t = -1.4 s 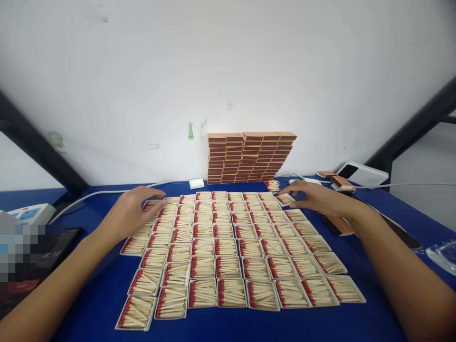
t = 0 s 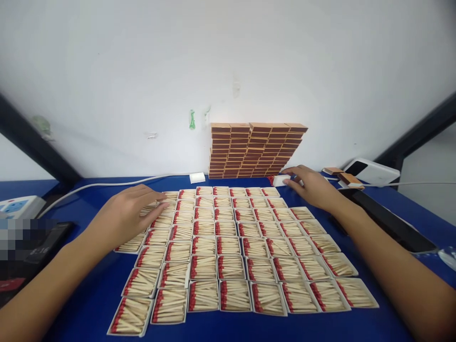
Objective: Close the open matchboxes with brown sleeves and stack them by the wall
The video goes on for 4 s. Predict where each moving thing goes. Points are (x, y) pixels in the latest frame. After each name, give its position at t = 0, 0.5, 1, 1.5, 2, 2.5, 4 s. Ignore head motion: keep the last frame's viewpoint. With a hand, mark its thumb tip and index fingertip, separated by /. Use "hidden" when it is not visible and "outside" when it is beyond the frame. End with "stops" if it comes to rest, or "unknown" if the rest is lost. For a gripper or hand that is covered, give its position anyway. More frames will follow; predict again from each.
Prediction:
white matchbox tray: (281, 181) (280, 180) (281, 182) (284, 178) (240, 208) (201, 185) (181, 180)
left hand: (167, 206)/(167, 202) (165, 206)/(166, 202) (166, 206)/(165, 203) (166, 207)/(166, 204) (202, 220)/(205, 208) (199, 191)/(200, 190) (171, 201)/(173, 197)
right hand: (285, 179)/(280, 175) (283, 182)/(274, 175) (283, 186)/(274, 176) (286, 183)/(277, 172) (255, 214)/(234, 195) (256, 213)/(238, 202) (274, 188)/(265, 189)

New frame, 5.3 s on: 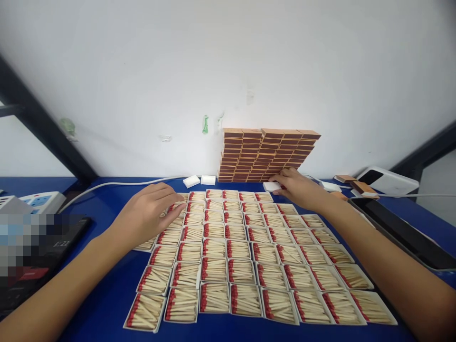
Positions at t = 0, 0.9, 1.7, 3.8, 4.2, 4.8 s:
white matchbox tray: (271, 186) (232, 220) (177, 183) hidden hidden hidden
left hand: (183, 205)/(185, 204) (227, 229)/(232, 222) (172, 188)/(172, 189) unknown
right hand: (274, 189)/(269, 183) (245, 219)/(233, 221) (281, 182)/(279, 182) (286, 180)/(282, 183) stops

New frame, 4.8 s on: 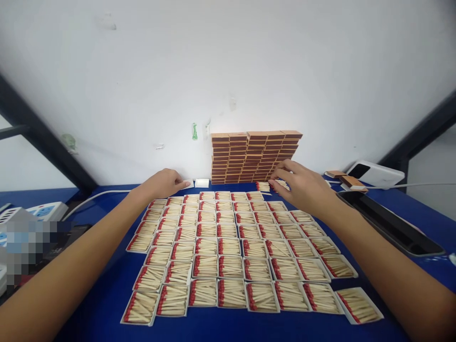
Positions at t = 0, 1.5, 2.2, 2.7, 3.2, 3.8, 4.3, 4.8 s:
white matchbox tray: (254, 197) (249, 185) (248, 185) (248, 186) (248, 182) (202, 227) (188, 178) (202, 178)
left hand: (192, 184)/(174, 192) (174, 209)/(171, 207) (175, 210)/(173, 212) (176, 211)/(174, 214) (176, 211)/(174, 215) (203, 222)/(206, 231) (187, 181)/(186, 182) (199, 184)/(196, 185)
right hand: (273, 179)/(272, 181) (253, 181)/(252, 179) (252, 188)/(250, 183) (251, 189)/(250, 183) (251, 187)/(250, 179) (220, 229)/(202, 234) (252, 197)/(247, 195) (264, 183)/(264, 187)

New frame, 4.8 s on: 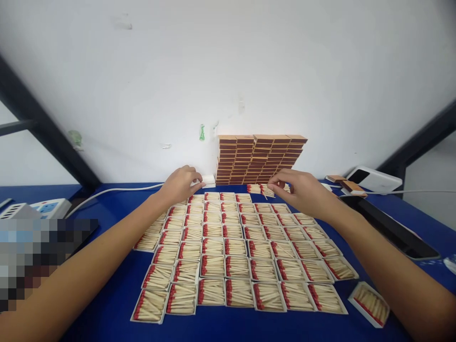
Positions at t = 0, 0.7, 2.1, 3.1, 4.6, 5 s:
white matchbox tray: (243, 198) (242, 193) (240, 181) (188, 191) (211, 177) (208, 178)
left hand: (204, 184)/(201, 185) (182, 209)/(180, 208) (183, 212)/(182, 214) (185, 199)/(183, 200) (211, 180)/(210, 182) (202, 185)/(203, 182)
right hand: (270, 185)/(269, 189) (240, 194)/(239, 195) (239, 185)/(241, 176) (241, 196)/(241, 194) (255, 190)/(258, 192) (239, 191)/(232, 189)

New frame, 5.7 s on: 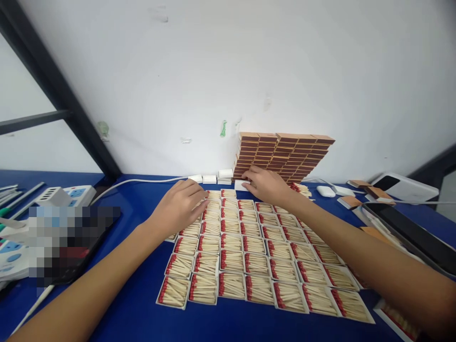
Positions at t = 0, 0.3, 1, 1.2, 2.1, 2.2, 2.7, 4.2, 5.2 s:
white matchbox tray: (242, 185) (240, 184) (242, 186) (241, 186) (219, 202) (221, 192) (203, 185) (207, 189) (208, 189)
pile of loose matches: (301, 190) (301, 190) (301, 190) (301, 190) (301, 190) (301, 190) (301, 190) (301, 190) (287, 190)
left hand: (209, 201)/(209, 199) (210, 202)/(210, 201) (209, 203)/(208, 205) (209, 204)/(207, 206) (222, 201)/(223, 202) (218, 199)/(218, 201) (201, 191)/(203, 192) (205, 195)/(206, 197) (205, 196)/(207, 198)
right hand: (243, 182)/(243, 179) (243, 183)/(242, 182) (241, 191)/(244, 186) (242, 190)/(244, 186) (226, 206)/(227, 201) (236, 187)/(236, 182) (244, 193)/(244, 193) (254, 187)/(257, 190) (285, 190)/(290, 194)

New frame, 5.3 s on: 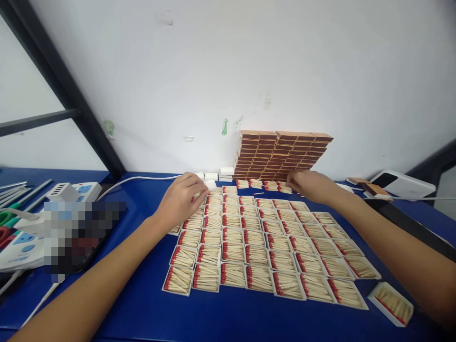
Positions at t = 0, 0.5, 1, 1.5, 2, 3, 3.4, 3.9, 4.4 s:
white matchbox tray: (210, 184) (210, 184) (210, 185) (210, 185) (209, 185) (213, 173) stops
pile of loose matches: (286, 187) (286, 187) (284, 187) hidden hidden hidden (300, 188) stops
left hand: (207, 191)/(209, 194) (208, 191)/(209, 194) (208, 191)/(209, 194) (208, 191)/(209, 194) (208, 192)/(208, 194) (213, 174)/(211, 175) (207, 193)/(208, 195) (203, 191)/(202, 193) (203, 191)/(201, 195)
right hand: (288, 184)/(292, 188) (289, 189)/(291, 191) (285, 188)/(287, 191) (270, 186)/(274, 189) (256, 186)/(259, 189) (284, 192)/(288, 197) (237, 187)/(236, 188) (228, 190)/(228, 187) (227, 184)/(229, 186)

